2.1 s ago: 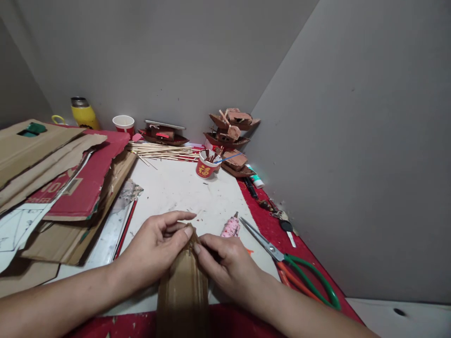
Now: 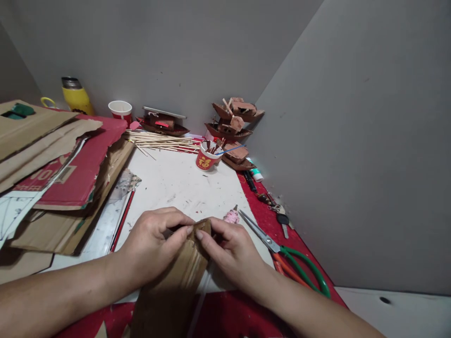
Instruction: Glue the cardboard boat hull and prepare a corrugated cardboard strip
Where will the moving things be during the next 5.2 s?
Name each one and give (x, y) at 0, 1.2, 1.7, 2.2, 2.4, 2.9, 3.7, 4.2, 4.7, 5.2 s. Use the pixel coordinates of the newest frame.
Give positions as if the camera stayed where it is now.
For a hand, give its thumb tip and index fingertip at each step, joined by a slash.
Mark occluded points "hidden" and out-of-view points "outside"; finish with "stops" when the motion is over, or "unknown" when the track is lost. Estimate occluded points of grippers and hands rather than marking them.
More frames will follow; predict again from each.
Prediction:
cardboard boat hull: (171, 293) (173, 289) (180, 293) (183, 295) (179, 297) (187, 282) (182, 293) (184, 285) stops
left hand: (190, 228)/(198, 233) (186, 228)/(193, 232) (188, 233)/(195, 240) (190, 236)/(194, 246) (190, 237)/(193, 247) (187, 222)/(192, 225) (191, 228)/(191, 242) (189, 221)/(191, 229) (196, 235)/(195, 239) (193, 234)/(191, 247)
right hand: (199, 233)/(206, 247) (203, 229)/(202, 238) (198, 236)/(200, 246) (197, 239)/(202, 249) (195, 238)/(200, 248) (199, 231)/(201, 245) (198, 237)/(207, 255) (196, 238)/(202, 251) (200, 235)/(212, 251) (200, 237)/(213, 255)

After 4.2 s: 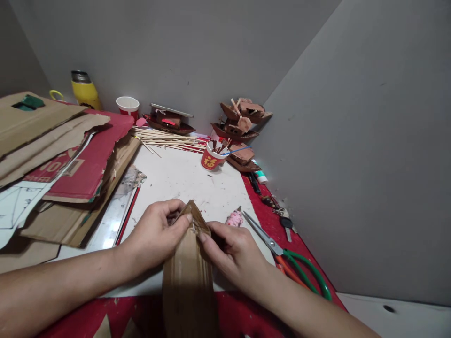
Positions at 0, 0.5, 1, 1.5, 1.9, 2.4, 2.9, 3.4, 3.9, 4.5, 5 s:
cardboard boat hull: (189, 282) (191, 284) (190, 285) (189, 286) (190, 288) (190, 287) (188, 276) (182, 271) (182, 259) (183, 260) (185, 263)
pink hot glue gun: (234, 220) (234, 220) (234, 220) (234, 220) (234, 220) (234, 220) (234, 220) (231, 236) (259, 239) (220, 243) (220, 249)
left hand: (195, 218)/(197, 227) (202, 233)/(201, 236) (199, 232)/(196, 245) (195, 236)/(195, 247) (195, 236)/(196, 248) (197, 236)/(196, 246) (192, 226)/(195, 226) (192, 226)/(194, 225) (186, 217)/(186, 217) (183, 218)/(184, 219) (179, 218)/(179, 221)
right hand: (201, 236)/(207, 249) (205, 233)/(217, 250) (205, 235)/(218, 253) (204, 235)/(216, 253) (203, 237)/(211, 253) (202, 236)/(212, 254) (255, 233)/(246, 224) (241, 249)/(239, 238) (236, 251)/(219, 232) (210, 251)/(222, 261) (210, 255)/(223, 268)

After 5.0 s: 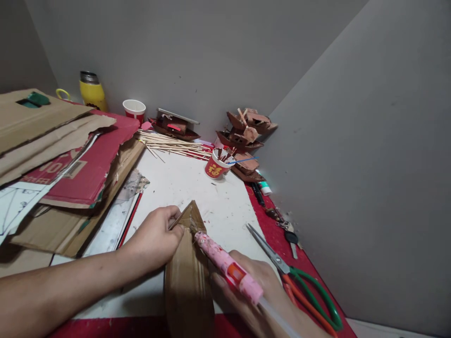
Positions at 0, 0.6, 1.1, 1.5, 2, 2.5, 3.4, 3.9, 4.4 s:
cardboard boat hull: (188, 280) (189, 281) (187, 278) (193, 293) (197, 307) (194, 310) (188, 308) (188, 294) (212, 302)
pink hot glue gun: (229, 268) (230, 265) (250, 239) (230, 234) (231, 231) stops
left hand: (183, 229)/(182, 232) (185, 228)/(187, 231) (190, 226)/(189, 229) (199, 236)/(195, 235) (210, 246)/(206, 249) (206, 247)/(197, 255) (200, 246)/(200, 250) (201, 238)/(197, 232) (216, 234)/(208, 200)
right hand: (215, 272)/(229, 287) (216, 269)/(231, 285) (237, 242)/(244, 246) (243, 246)/(242, 231) (222, 258)/(237, 288) (216, 260)/(232, 287) (209, 254)/(218, 277) (205, 256)/(210, 273) (216, 263)/(221, 277)

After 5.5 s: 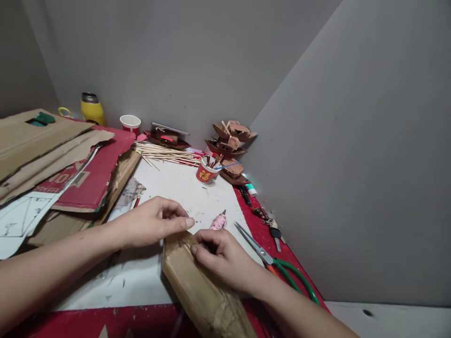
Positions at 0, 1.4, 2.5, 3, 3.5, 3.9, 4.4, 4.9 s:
cardboard boat hull: (201, 290) (181, 244) (186, 250) (188, 253) (185, 256) (185, 258) (178, 259) (171, 253)
left hand: (197, 219)/(191, 225) (165, 185)/(158, 203) (166, 189)/(164, 207) (166, 188)/(162, 206) (166, 188)/(164, 208) (166, 188)/(164, 208) (165, 188)/(167, 208) (158, 177)/(166, 191)
right hand: (196, 249)/(202, 259) (170, 215)/(172, 220) (171, 217)/(170, 224) (170, 220)/(165, 224) (172, 221)/(173, 228) (166, 222)/(165, 227) (164, 221)/(165, 229) (170, 215)/(173, 224)

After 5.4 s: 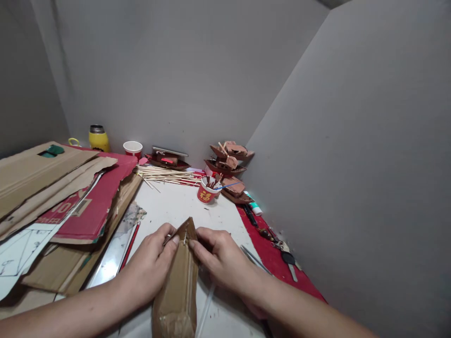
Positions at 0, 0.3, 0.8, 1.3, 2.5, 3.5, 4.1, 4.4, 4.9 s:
cardboard boat hull: (178, 286) (179, 298) (176, 294) (201, 284) outside outside (190, 275) (197, 279) (200, 255)
left hand: (181, 236)/(181, 247) (182, 247)/(185, 253) (184, 238)/(189, 244) unknown
right hand: (192, 242)/(193, 254) (193, 253)/(197, 266) (187, 249)/(188, 262) (220, 236)/(216, 249) (237, 288)/(225, 289) (220, 303)/(213, 313) (220, 289)/(208, 260) (229, 294)/(207, 268) (237, 247)/(226, 267)

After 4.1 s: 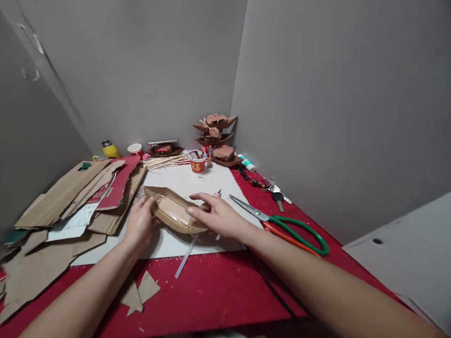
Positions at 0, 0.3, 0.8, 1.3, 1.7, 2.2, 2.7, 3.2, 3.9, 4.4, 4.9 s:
cardboard boat hull: (174, 210) (176, 210) (174, 195) (166, 189) (173, 199) (163, 212) (164, 214) (170, 216) (169, 222) (173, 214) (163, 215)
left hand: (160, 198)/(160, 195) (158, 191)/(161, 186) (143, 182)/(156, 184) (142, 185)/(148, 186) (164, 207)/(157, 196) (146, 202)/(146, 199) (154, 208)/(155, 213) (157, 209)/(156, 217) (157, 211)/(160, 217) (150, 183)/(154, 182) (149, 187)/(156, 187)
right hand: (188, 211)/(187, 202) (198, 215)/(186, 206) (201, 188)/(194, 201) (203, 183)/(209, 194) (201, 188)/(205, 190) (193, 198)/(197, 205) (174, 198)/(169, 194) (174, 201)/(176, 206) (164, 210)/(166, 213) (169, 201)/(170, 204) (165, 200)/(167, 201)

